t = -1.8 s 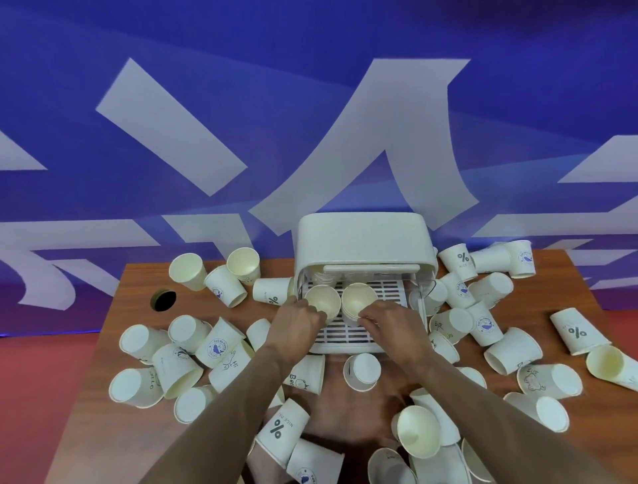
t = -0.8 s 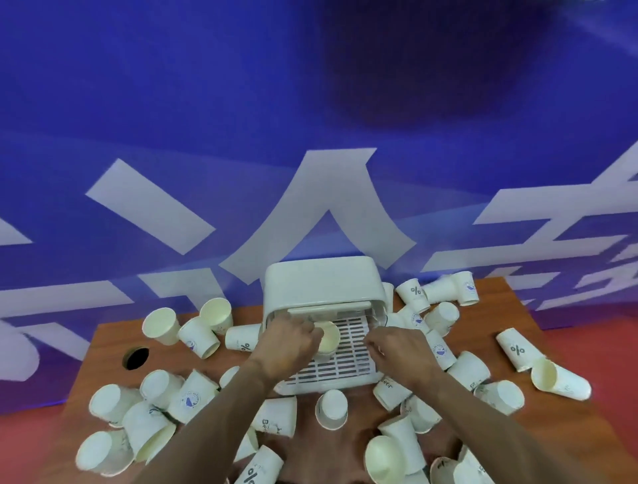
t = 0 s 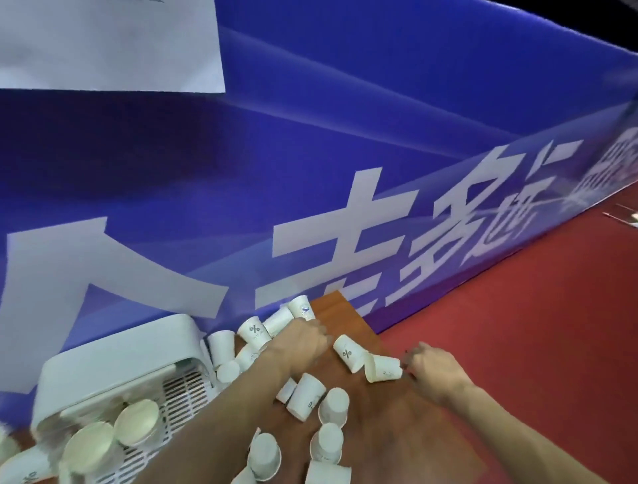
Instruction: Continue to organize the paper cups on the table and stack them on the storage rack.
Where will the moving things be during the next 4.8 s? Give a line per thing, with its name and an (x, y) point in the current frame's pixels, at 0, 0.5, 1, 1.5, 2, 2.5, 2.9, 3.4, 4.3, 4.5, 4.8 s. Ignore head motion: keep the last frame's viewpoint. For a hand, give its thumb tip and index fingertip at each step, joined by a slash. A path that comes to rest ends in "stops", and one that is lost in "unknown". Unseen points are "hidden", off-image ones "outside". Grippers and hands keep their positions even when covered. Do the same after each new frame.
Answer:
paper cup with percent sign: (350, 353) (347, 343) (340, 338) (353, 342) (259, 333) (141, 350) (86, 381) (58, 428) (56, 479) outside (66, 467)
paper cup with black drawing: (383, 368) (374, 374) (372, 375) (373, 357) (304, 347) (195, 359) (145, 377) (142, 401) (135, 428) (139, 428) (143, 420)
left hand: (314, 347)/(318, 342) (355, 355)/(367, 354) (348, 348)/(351, 349) (335, 352)/(333, 354) (240, 357)/(244, 354) (108, 390)/(100, 393) (65, 423)/(54, 434) (52, 450)/(44, 452) outside outside outside
right hand: (409, 370)/(402, 365) (391, 368)/(372, 350) (385, 371)/(368, 356) (377, 365)/(375, 358) (308, 370)/(307, 371) (187, 378)/(190, 378) (143, 388)/(151, 387) (139, 416)/(141, 424) (140, 460)/(128, 459) (147, 458)/(134, 461) (148, 450)/(136, 450)

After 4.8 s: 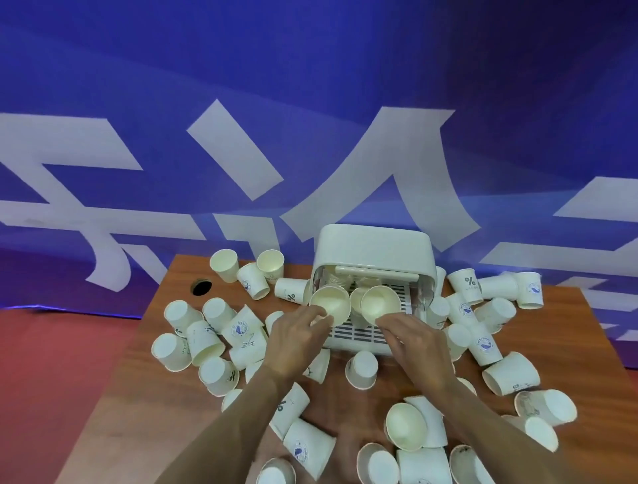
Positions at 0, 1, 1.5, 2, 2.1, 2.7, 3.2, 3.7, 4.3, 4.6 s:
paper cup with black drawing: (380, 305) (369, 302) (368, 300) (367, 302) stops
left hand: (323, 328)/(327, 322) (326, 319)/(328, 314) (324, 313)/(326, 314) (333, 313)/(328, 316) (333, 314)/(328, 318) (367, 312)/(361, 315) (504, 340)/(492, 334) (535, 332)/(526, 324) (496, 330)/(493, 318) (481, 328)/(480, 315)
right hand: (387, 330)/(381, 325) (374, 321)/(372, 317) (370, 316)/(368, 312) (365, 315)/(365, 314) (364, 314)/(362, 313) (413, 332)/(408, 323) (615, 416)/(597, 400) (599, 386)/(584, 379) (550, 363)/(539, 357) (540, 361)/(532, 357)

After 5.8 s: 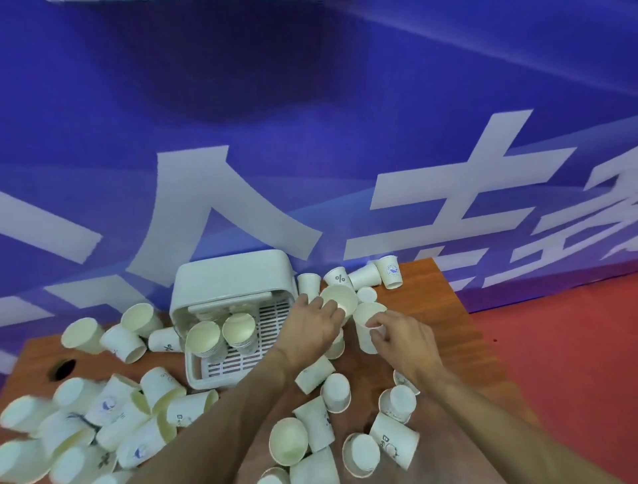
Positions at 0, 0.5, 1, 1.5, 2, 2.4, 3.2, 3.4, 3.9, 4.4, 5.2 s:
paper cup with blue logo: (338, 302) (230, 310) (171, 349) (172, 345) (188, 342) (188, 342) (201, 337) stops
paper cup with black lettering: (371, 325) (277, 320) (232, 339) (223, 338) (237, 326) stops
left hand: (324, 333)/(327, 323) (219, 337)/(212, 337) (164, 372)/(155, 376) (166, 364)/(160, 368) (178, 360)/(172, 369) (178, 358)/(172, 366) (185, 365)/(184, 363) (190, 360)/(191, 359) (202, 354)/(198, 353) (174, 370)/(173, 366) (28, 475)/(43, 456)
right hand: (375, 329)/(368, 323) (281, 342)/(274, 337) (240, 353)/(235, 349) (234, 354)/(232, 351) (243, 347)/(243, 344) (240, 345)/(241, 344) (239, 343)/(236, 344) (234, 343)/(233, 343) (235, 342)/(244, 343) (244, 348)/(245, 339) (166, 423)/(171, 416)

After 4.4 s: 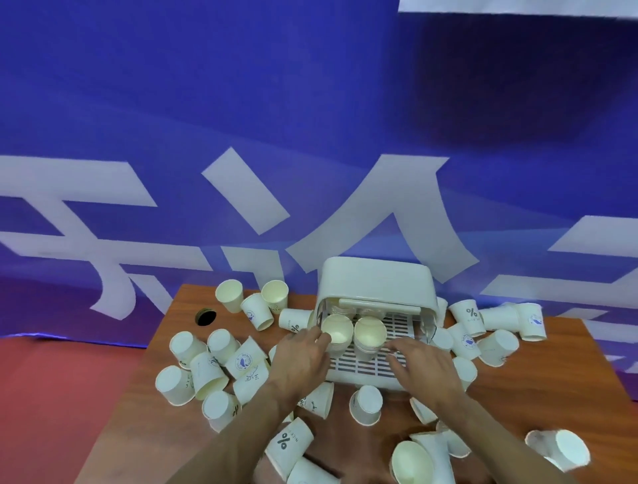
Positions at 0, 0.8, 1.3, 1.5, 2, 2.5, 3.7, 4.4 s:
paper cup with blue logo: (283, 413) (283, 413) (285, 406) (286, 403) (289, 396) (298, 343) (350, 337) (343, 333)
paper cup with black lettering: (315, 397) (315, 397) (315, 397) (313, 396) (315, 393) (334, 374) (399, 344) (389, 339)
left hand: (324, 355)/(322, 351) (210, 403)/(216, 391) (284, 408)/(296, 399) (281, 413)/(292, 406) (273, 404)/(277, 396) (286, 363)/(283, 360) (359, 360)/(351, 361) (340, 351)/(335, 359)
right hand: (388, 356)/(387, 347) (309, 402)/(310, 396) (329, 398)/(330, 401) (325, 401)/(331, 405) (315, 399)/(318, 402) (337, 382)/(339, 377) (404, 366)/(401, 361) (396, 360)/(394, 361)

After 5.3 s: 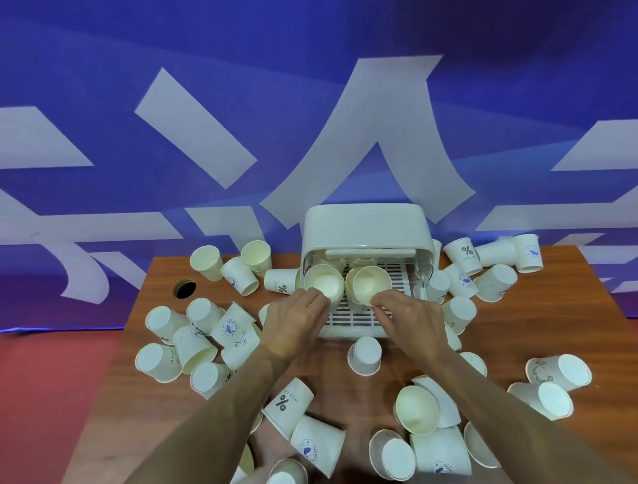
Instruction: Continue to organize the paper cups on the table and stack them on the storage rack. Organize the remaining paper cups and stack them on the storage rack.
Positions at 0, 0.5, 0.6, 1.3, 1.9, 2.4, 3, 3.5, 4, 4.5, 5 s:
left hand: (324, 300)/(319, 306) (322, 297)/(318, 301) (322, 299)/(318, 301) (323, 300)/(319, 301) (324, 302)/(326, 292) (374, 280)/(369, 277) (627, 403)/(598, 382) (624, 364)/(602, 337) (547, 324)/(537, 310) (525, 253)/(524, 246) (516, 250)/(520, 247)
right hand: (377, 304)/(377, 303) (375, 301)/(375, 297) (372, 301)/(372, 296) (365, 295)/(363, 294) (363, 292)/(370, 299) (451, 304)/(450, 288) outside outside (602, 337)/(588, 311) (558, 264)/(548, 246) (531, 248)/(535, 236)

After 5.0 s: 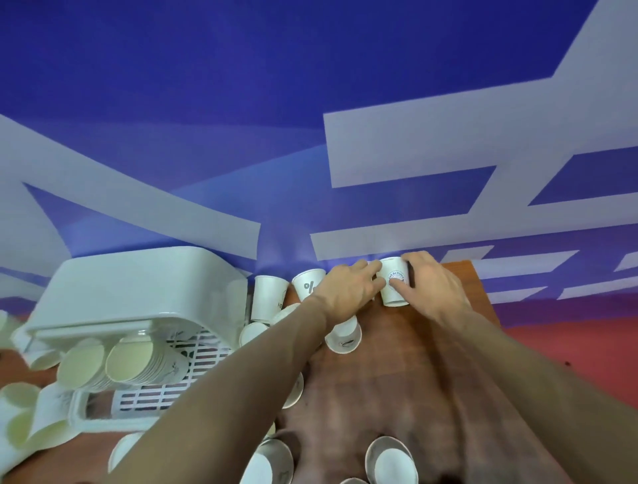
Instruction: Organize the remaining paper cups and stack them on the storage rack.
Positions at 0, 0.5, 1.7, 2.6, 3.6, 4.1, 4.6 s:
white paper cup: (361, 287) (366, 290) (312, 295) outside (21, 404) (42, 386) (65, 371)
paper cup with blue logo: (395, 280) (391, 290) (385, 318) outside (76, 390) (91, 376) (105, 369)
left hand: (363, 284)/(373, 279) (356, 281)/(367, 275) (271, 352)/(288, 329) outside outside outside (23, 417)/(17, 417)
right hand: (391, 277)/(402, 259) (382, 302)/(396, 266) (392, 339)/(400, 344) outside/(5, 398) (76, 439)/(67, 434) (93, 419)/(84, 416) (103, 407)/(98, 404)

